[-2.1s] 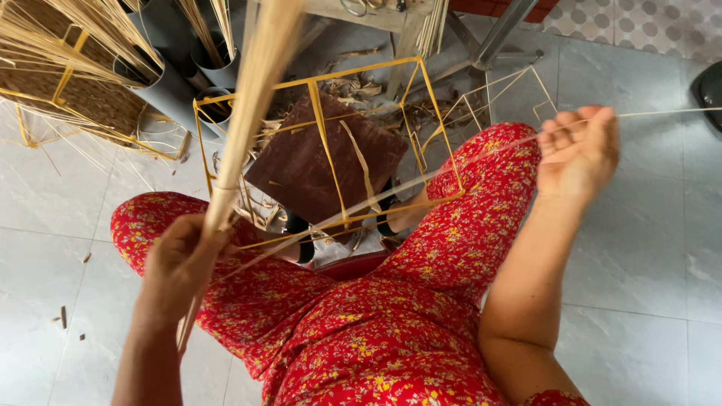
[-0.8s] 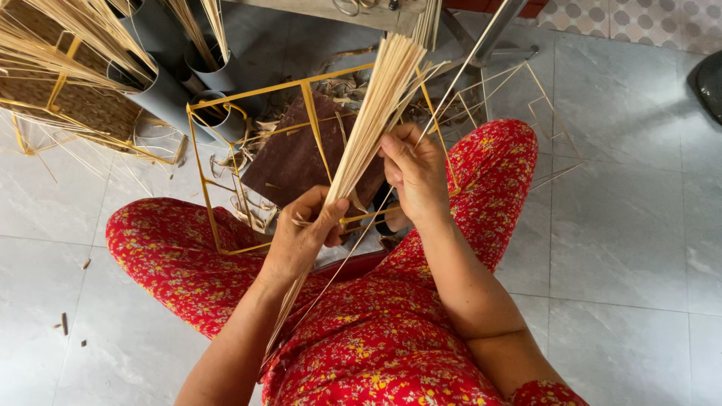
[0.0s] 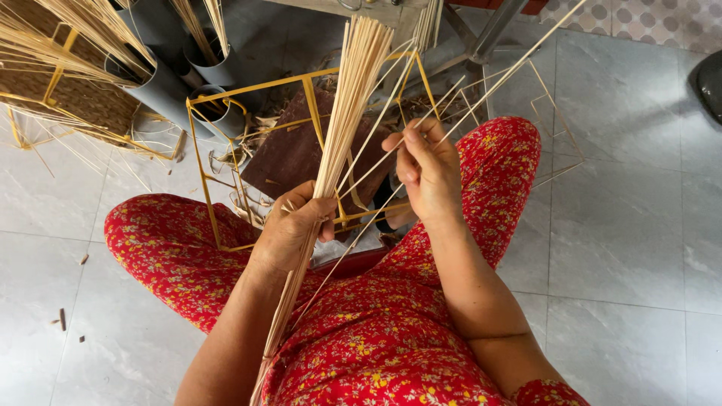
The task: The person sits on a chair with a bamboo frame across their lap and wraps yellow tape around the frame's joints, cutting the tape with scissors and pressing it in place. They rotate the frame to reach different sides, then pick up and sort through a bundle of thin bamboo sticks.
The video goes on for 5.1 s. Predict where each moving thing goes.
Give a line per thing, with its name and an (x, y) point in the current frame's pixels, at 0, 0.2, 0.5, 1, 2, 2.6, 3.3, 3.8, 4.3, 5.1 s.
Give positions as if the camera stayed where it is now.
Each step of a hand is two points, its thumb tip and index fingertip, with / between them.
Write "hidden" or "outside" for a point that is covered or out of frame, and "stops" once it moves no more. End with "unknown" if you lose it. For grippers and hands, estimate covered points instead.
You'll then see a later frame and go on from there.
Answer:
bundle of thin bamboo sticks: (329, 175) (337, 175) (340, 176) (337, 178) (345, 182) (350, 181) (350, 183) (344, 182) (340, 181) (345, 183)
long thin bamboo strip: (438, 144) (434, 143) (434, 140) (431, 143) (439, 144) (444, 145) (442, 149) (443, 149) (446, 150) (452, 148)
left hand: (331, 201)/(335, 203) (339, 204)/(341, 203) (338, 195)/(341, 202) (343, 203)/(340, 200) (348, 209)/(347, 205) (351, 212)/(353, 206) (353, 212)/(352, 208) (348, 209)/(347, 210) (343, 209)/(345, 208) (348, 209)/(350, 213)
right hand: (413, 129)/(408, 131) (411, 136)/(398, 128) (406, 138)/(396, 146) (390, 150)/(385, 141) (394, 150)/(388, 149) (399, 151)/(390, 152) (399, 153)/(391, 148) (392, 156)/(386, 158) (391, 157)/(388, 164) (395, 158)/(383, 155)

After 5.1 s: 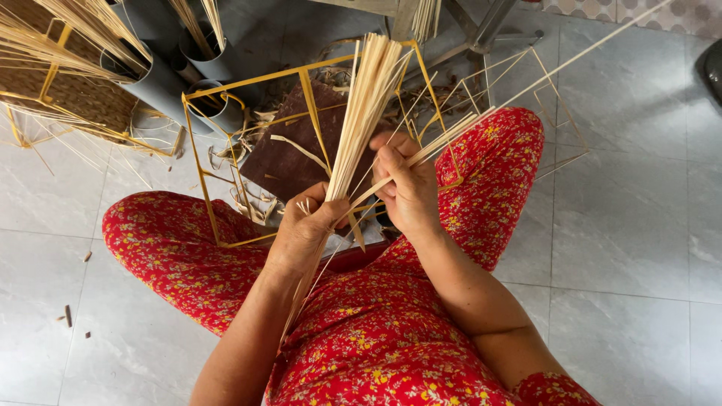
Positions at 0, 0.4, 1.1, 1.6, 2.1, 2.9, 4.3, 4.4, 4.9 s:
long thin bamboo strip: (449, 138) (447, 140) (434, 140) (449, 140) (439, 139) (449, 142) (431, 138) stops
left hand: (345, 201)/(347, 206) (340, 195)/(345, 194) (343, 198)/(343, 196) (343, 196)/(342, 197) (350, 201)/(352, 204) (345, 198)/(347, 199) (342, 197)/(335, 192) (343, 199)/(336, 193) (343, 198)/(344, 194)
right hand: (391, 149)/(379, 146) (393, 148)/(382, 156) (396, 148)/(388, 157) (388, 154)/(379, 161) stops

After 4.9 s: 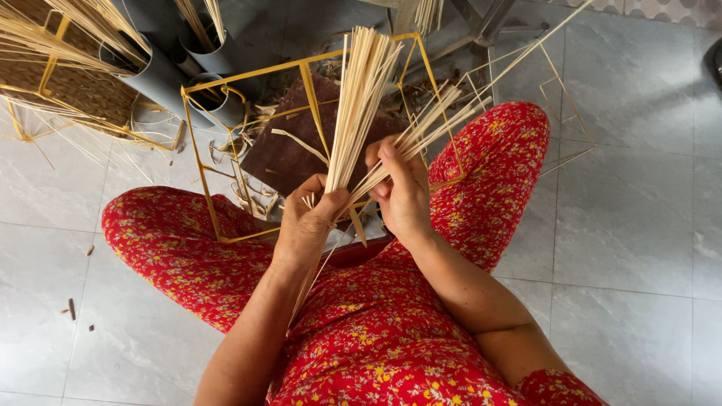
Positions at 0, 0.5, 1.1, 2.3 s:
right hand: (389, 149)/(381, 152) (379, 152)/(378, 157) (384, 152)/(378, 149) (401, 150)/(383, 169)

